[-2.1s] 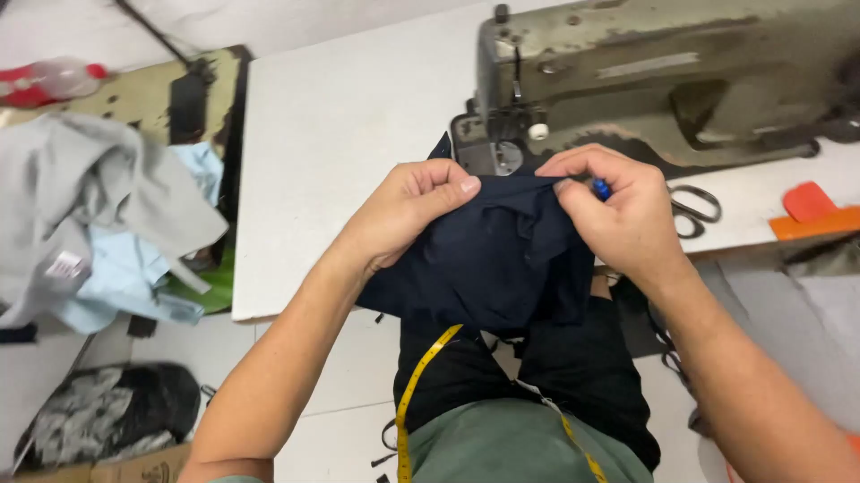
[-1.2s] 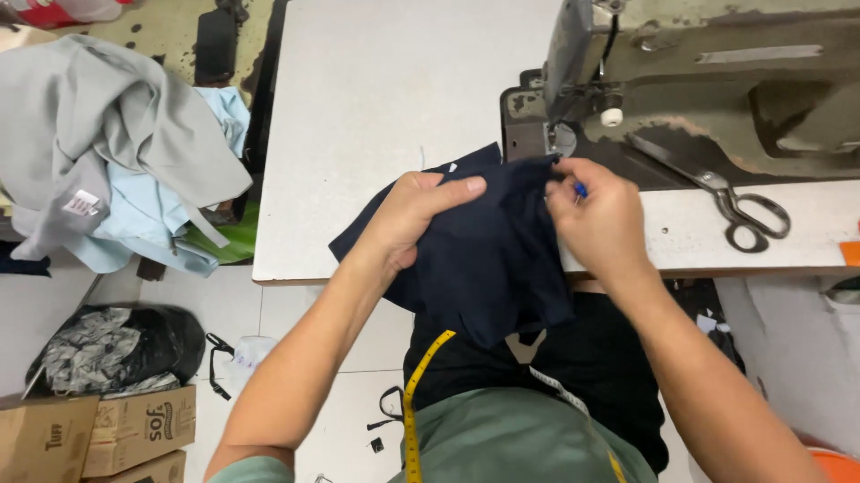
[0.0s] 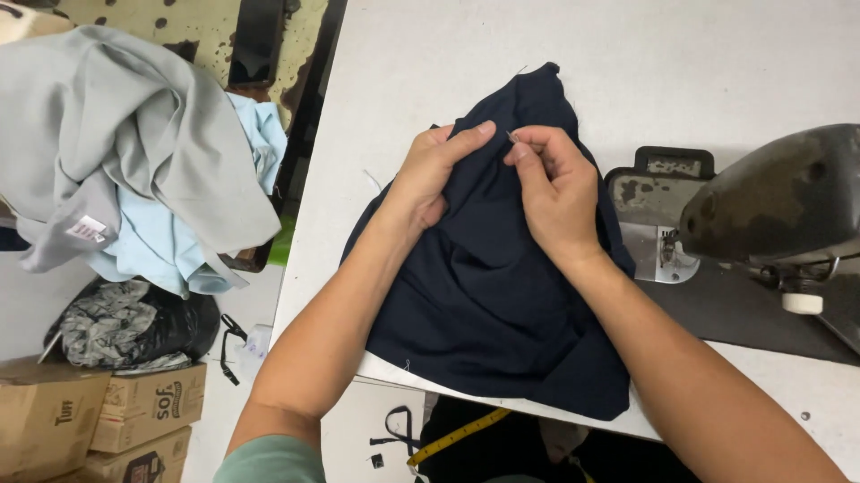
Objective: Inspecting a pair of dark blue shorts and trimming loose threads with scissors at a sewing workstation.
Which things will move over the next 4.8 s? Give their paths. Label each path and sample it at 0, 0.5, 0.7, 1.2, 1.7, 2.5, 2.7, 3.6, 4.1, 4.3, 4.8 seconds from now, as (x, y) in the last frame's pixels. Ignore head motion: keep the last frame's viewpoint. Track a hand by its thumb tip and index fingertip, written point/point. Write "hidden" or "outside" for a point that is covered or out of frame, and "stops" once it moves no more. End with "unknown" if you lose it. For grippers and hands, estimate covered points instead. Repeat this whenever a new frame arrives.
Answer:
blue seam ripper: (521, 148) (527, 146) (529, 146) (548, 168) (530, 152) (538, 148) (540, 147) (529, 151) (527, 150) (533, 147) (536, 149)
right hand: (522, 145)/(512, 137) (530, 147)/(519, 140) (530, 147)/(517, 143) (529, 145)/(518, 142) (526, 144)/(516, 144) (617, 114)/(606, 119) (541, 145)/(533, 147) (533, 152)/(519, 148) (530, 149)/(519, 150) (536, 144)/(525, 147) (539, 147)/(528, 143)

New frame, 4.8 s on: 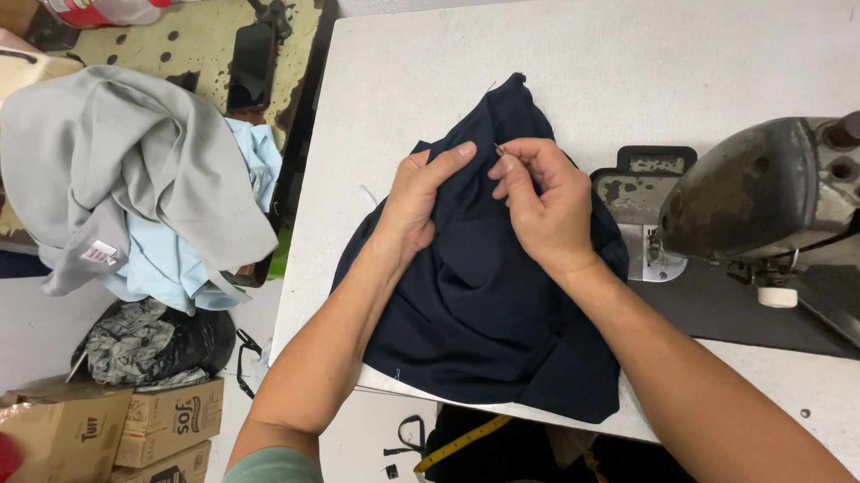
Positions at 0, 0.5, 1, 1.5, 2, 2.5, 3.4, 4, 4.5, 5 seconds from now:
dark blue shorts: (480, 275) (481, 274) (480, 275) (479, 275) (480, 275) (478, 337) outside outside outside outside
blue seam ripper: (508, 158) (504, 162) (501, 161) (501, 161) hidden hidden outside outside outside outside
left hand: (475, 148)/(471, 165) (472, 149)/(467, 166) (473, 151)/(470, 169) (472, 148)/(469, 166) (471, 148)/(469, 164) (506, 265)/(499, 256) outside outside (532, 463)/(546, 482) outside
right hand: (511, 156)/(500, 154) (505, 162)/(492, 154) (503, 161)/(490, 158) (501, 162)/(492, 158) (508, 155)/(497, 154) (511, 241)/(534, 300) outside outside outside outside

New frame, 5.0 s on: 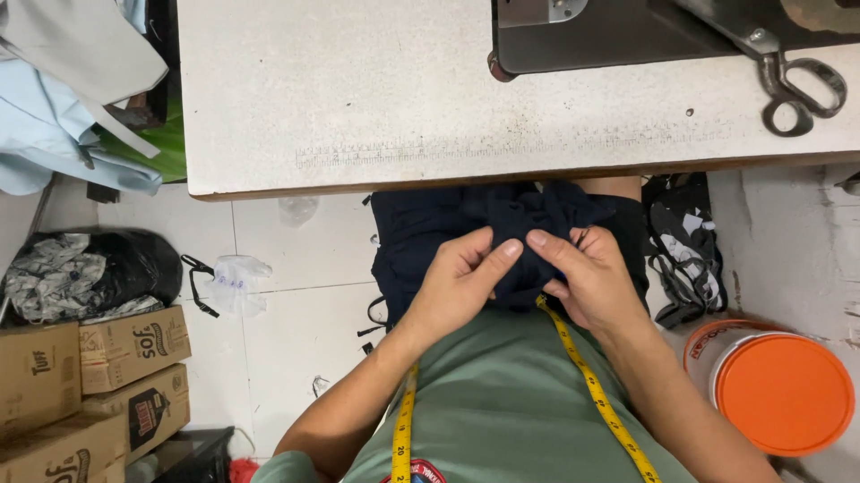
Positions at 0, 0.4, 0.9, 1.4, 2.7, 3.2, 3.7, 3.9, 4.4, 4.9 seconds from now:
dark blue shorts: (500, 235) (509, 241) (511, 241) (508, 234) (505, 253) (505, 246) (505, 250) (507, 254) (500, 236) (502, 231)
blue seam ripper: (580, 241) (589, 237) (587, 233) (586, 229) (583, 237) (585, 238) (588, 240) (589, 237) (606, 259) (571, 260)
left hand: (521, 245)/(512, 271) (494, 234)/(509, 241) (505, 227)/(509, 253) (508, 242)/(515, 260) (517, 233)/(507, 255) (508, 225)/(510, 249) (493, 225)/(496, 250) (494, 227)/(492, 251) (485, 220)/(474, 248) (526, 242)/(527, 240)
right hand: (529, 235)/(543, 261) (538, 235)/(550, 264) (535, 237)/(547, 264) (541, 237)/(534, 244) (535, 246)/(532, 225) (538, 212)/(526, 202) (536, 243)/(516, 214) (544, 240)/(519, 212) (562, 263)/(584, 264) (557, 267)/(556, 229)

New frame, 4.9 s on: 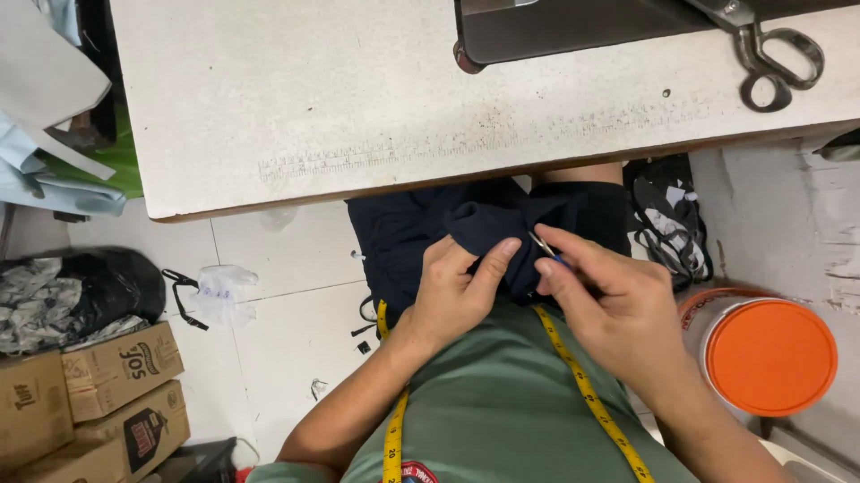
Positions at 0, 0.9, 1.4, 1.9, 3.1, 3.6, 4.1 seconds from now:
dark blue shorts: (486, 235) (483, 243) (412, 191) (455, 206) (468, 208) outside (331, 80)
blue seam ripper: (560, 262) (638, 141) (636, 71) stops
left hand: (512, 246)/(514, 242) (464, 220)/(482, 216) (385, 75)/(397, 105) (461, 216)/(454, 155) (423, 210)/(445, 171) outside (360, 364)/(413, 309)
right hand: (546, 269)/(542, 229) (607, 112)/(596, 105) (402, 274)/(413, 140) (474, 142)/(443, 157) (481, 167)/(441, 140) outside (494, 118)/(481, 89)

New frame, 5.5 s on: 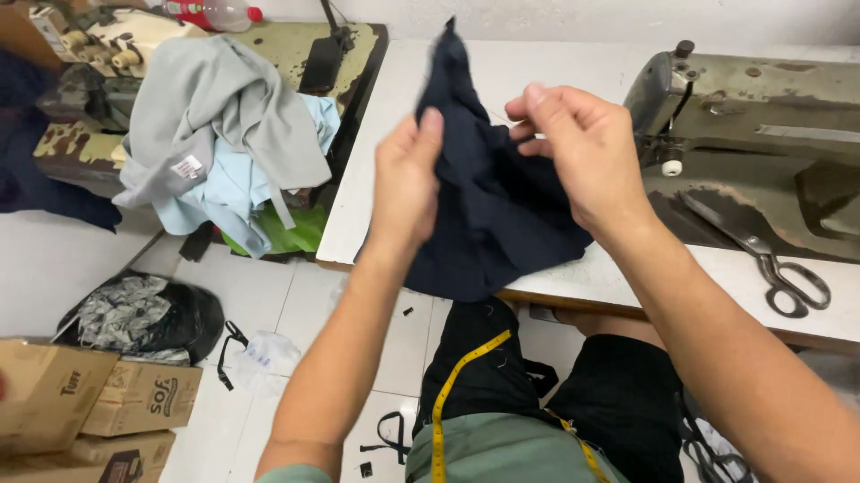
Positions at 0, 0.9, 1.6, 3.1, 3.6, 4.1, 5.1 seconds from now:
dark blue shorts: (484, 201) (532, 251) (528, 158) (518, 138) (510, 156) (502, 174) (499, 183)
left hand: (439, 113)/(427, 153) (490, 148)/(499, 159) (464, 262)/(483, 258) (386, 174)/(409, 171) unknown
right hand: (529, 99)/(509, 111) (509, 161)/(480, 148) (540, 27)/(543, 18) unknown

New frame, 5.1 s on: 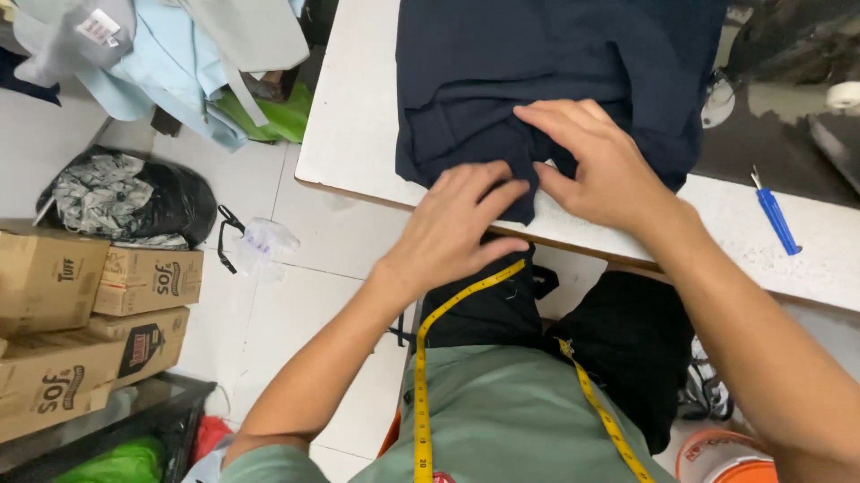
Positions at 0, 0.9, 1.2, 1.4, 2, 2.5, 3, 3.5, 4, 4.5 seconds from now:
dark blue shorts: (551, 81) (564, 87) (565, 76) (567, 48) (562, 46) (558, 65) (558, 66) (559, 68) (546, 77) (555, 74)
left hand: (524, 238)/(523, 186) (513, 204)/(474, 147) (524, 195)/(481, 163) (503, 158)/(489, 139) (522, 118)/(512, 102) (512, 183)/(514, 167) (525, 185)/(530, 182) (508, 173)/(517, 177) (427, 191)/(440, 198) (493, 215)/(502, 215)
right hand: (541, 166)/(519, 117) (534, 186)/(527, 176) (542, 174)/(545, 165) (529, 155)/(533, 154) (575, 100)/(569, 87) (526, 206)/(546, 157) (541, 176)/(535, 170) (548, 169)/(538, 165) (546, 201)/(545, 189) (515, 216)/(513, 206)

